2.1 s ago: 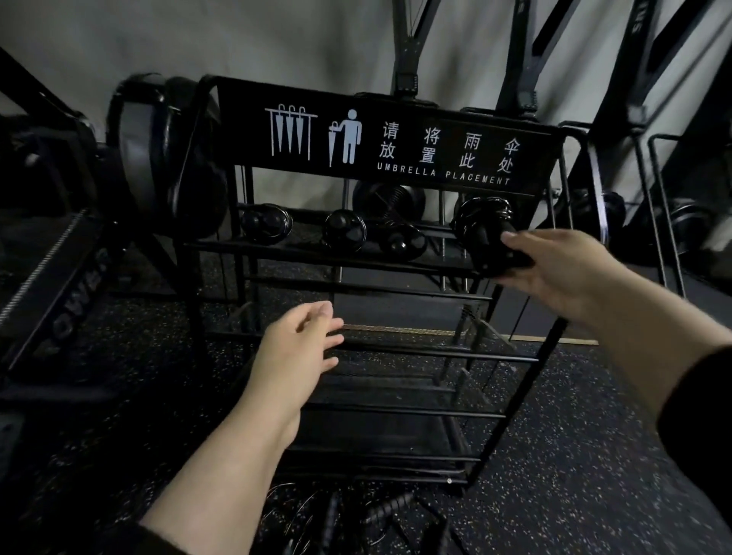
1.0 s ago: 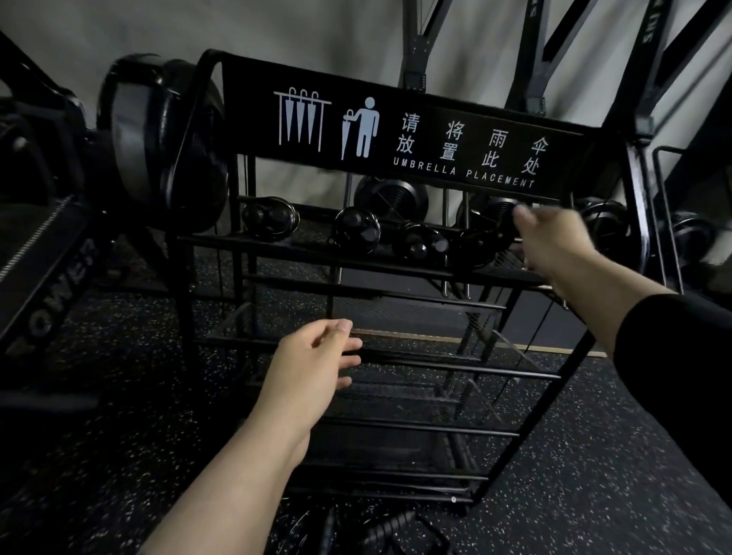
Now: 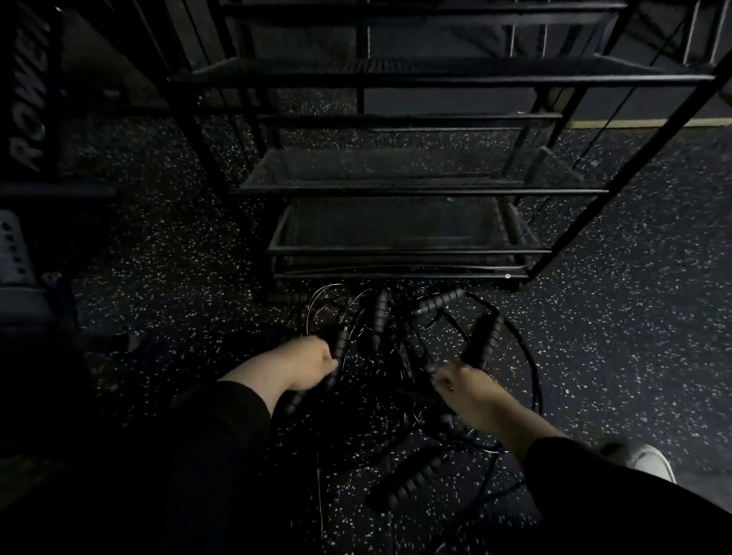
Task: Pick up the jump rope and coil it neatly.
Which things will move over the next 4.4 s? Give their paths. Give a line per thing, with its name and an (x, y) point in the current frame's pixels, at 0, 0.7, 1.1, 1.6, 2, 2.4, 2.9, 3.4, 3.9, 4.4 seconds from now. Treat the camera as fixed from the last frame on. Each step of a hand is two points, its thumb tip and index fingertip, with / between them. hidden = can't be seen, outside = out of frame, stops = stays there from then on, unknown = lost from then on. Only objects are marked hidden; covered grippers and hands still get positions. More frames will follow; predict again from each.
black jump rope with foam handles: (430, 380) (407, 333) (567, 134) (552, 338) (464, 332) (621, 210) (660, 189) (640, 195) (507, 282) (657, 193)
left hand: (334, 360)/(325, 377) (384, 344)/(390, 310) (342, 298)/(353, 321) (142, 142)/(245, 133) outside (502, 233)/(492, 186) (341, 220)/(376, 265) (297, 157)/(344, 156) (409, 139)/(431, 61) (499, 330)/(493, 356)
right hand: (445, 383)/(442, 396) (427, 345)/(422, 343) (610, 152)/(592, 137) (481, 390)/(513, 356) (398, 391)/(418, 328) (535, 251)/(529, 219) (569, 228)/(593, 207) (564, 218)/(560, 218) (424, 318)/(422, 278) (575, 190)/(601, 148)

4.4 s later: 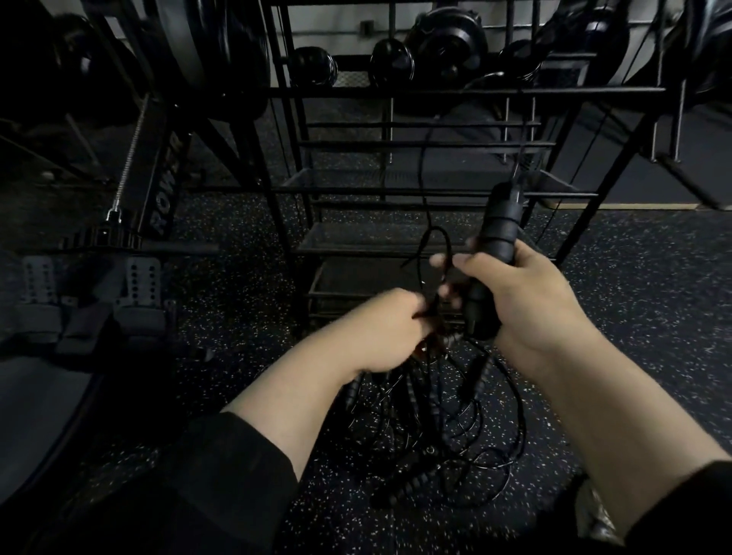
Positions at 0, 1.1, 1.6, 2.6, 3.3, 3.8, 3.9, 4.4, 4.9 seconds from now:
black jump rope with foam handles: (489, 261) (465, 270) (449, 274) (429, 317) (430, 310) (418, 309) (418, 310) (424, 318) (451, 320)
left hand: (438, 320)/(438, 335) (402, 260)/(415, 279) (392, 278)/(416, 265) (411, 245)/(411, 276) (418, 241)/(430, 261) (402, 235)/(407, 246) (404, 239)/(407, 252) (412, 241)/(422, 266) (360, 219)/(369, 272)
right hand: (454, 259)/(464, 244) (437, 276)/(432, 260) (424, 282)/(418, 266) (418, 308)/(412, 283) (421, 296)/(409, 269) (428, 269)/(372, 299) (424, 271)/(372, 304) (428, 269)/(373, 316) (453, 281)/(402, 316)

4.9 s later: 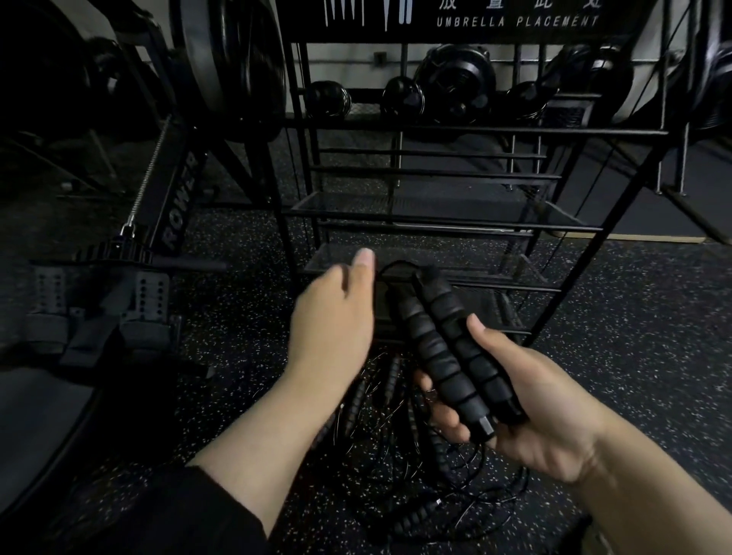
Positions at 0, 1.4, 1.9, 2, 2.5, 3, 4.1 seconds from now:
black jump rope with foam handles: (454, 355) (429, 389) (408, 412) (413, 398) (475, 302) (434, 390) (448, 320)
left hand: (368, 251)/(375, 302) (431, 375)/(422, 375) (432, 391)/(401, 385) (436, 358)/(405, 367) (417, 322)/(433, 346) (435, 357)/(436, 368) (393, 322)/(405, 339)
right hand: (457, 316)/(405, 349) (405, 408)/(402, 362) (407, 432)/(389, 408) (413, 421)/(398, 388) (484, 300)/(476, 313) (416, 413)/(430, 396) (472, 329)/(474, 325)

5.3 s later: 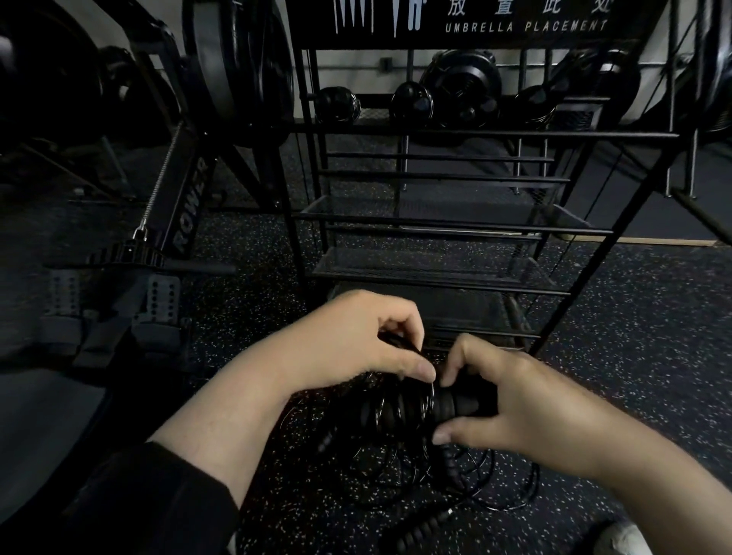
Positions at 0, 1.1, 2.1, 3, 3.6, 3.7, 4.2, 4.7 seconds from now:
black jump rope with foam handles: (426, 407) (467, 307) (446, 393) (446, 304) (460, 344) (456, 358) (407, 430) (457, 285)
left hand: (436, 379)/(418, 357) (440, 337)/(440, 359) (447, 358)/(456, 365) (433, 336)/(453, 353) (447, 342)/(433, 356) (445, 333)/(440, 343) (451, 309)/(459, 336) (413, 318)/(413, 326)
right hand: (432, 454)/(438, 386) (470, 336)/(497, 267) (446, 430)/(430, 370) (486, 324)/(478, 315) (460, 361)/(460, 339) (456, 378)/(450, 354) (484, 450)/(472, 394) (502, 322)/(526, 299)

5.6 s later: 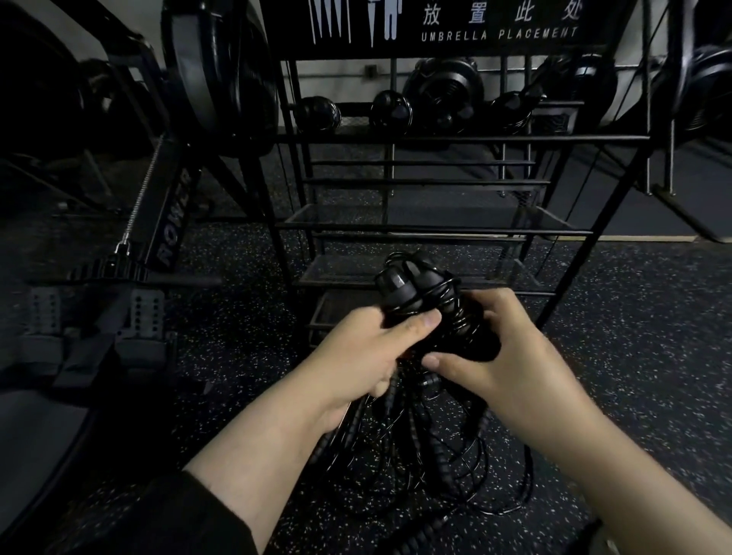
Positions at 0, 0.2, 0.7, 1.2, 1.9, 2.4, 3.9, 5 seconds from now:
black jump rope with foam handles: (440, 317) (460, 328) (446, 333) (446, 322) (461, 304) (461, 309) (449, 320) (446, 317)
left hand: (443, 313)/(413, 340) (460, 333)/(457, 337) (400, 360)/(411, 353) (418, 333)/(439, 364) (465, 324)/(437, 267) (458, 334)/(455, 300) (404, 276)/(414, 305) (375, 264)/(402, 261)
right hand: (422, 358)/(458, 302) (450, 350)/(432, 334) (437, 347)/(441, 306) (427, 349)/(455, 268) (454, 325)/(465, 269) (444, 331)/(455, 273) (450, 324)/(441, 271) (458, 325)/(445, 262)

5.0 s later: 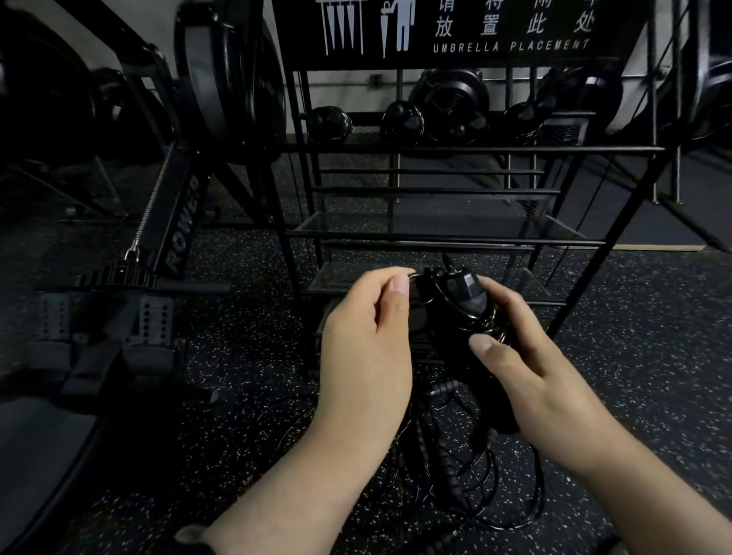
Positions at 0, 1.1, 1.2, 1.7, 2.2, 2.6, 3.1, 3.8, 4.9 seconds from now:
black jump rope with foam handles: (469, 332) (456, 351) (457, 349) (458, 348) (461, 351) (452, 357) (471, 345) (467, 345) (424, 331)
left hand: (396, 277)/(423, 274) (403, 276)/(416, 286) (418, 277)/(418, 290) (412, 293)/(424, 298) (411, 309)/(428, 320) (427, 314)/(432, 330) (475, 349)/(452, 372) (395, 270)/(389, 264) (411, 299)/(419, 292)
right hand: (482, 340)/(468, 275) (444, 392)/(432, 304) (442, 387)/(434, 302) (440, 387)/(440, 300) (444, 381)/(445, 295) (434, 381)/(435, 298) (451, 383)/(481, 283) (431, 366)/(461, 308) (446, 355)/(434, 331)

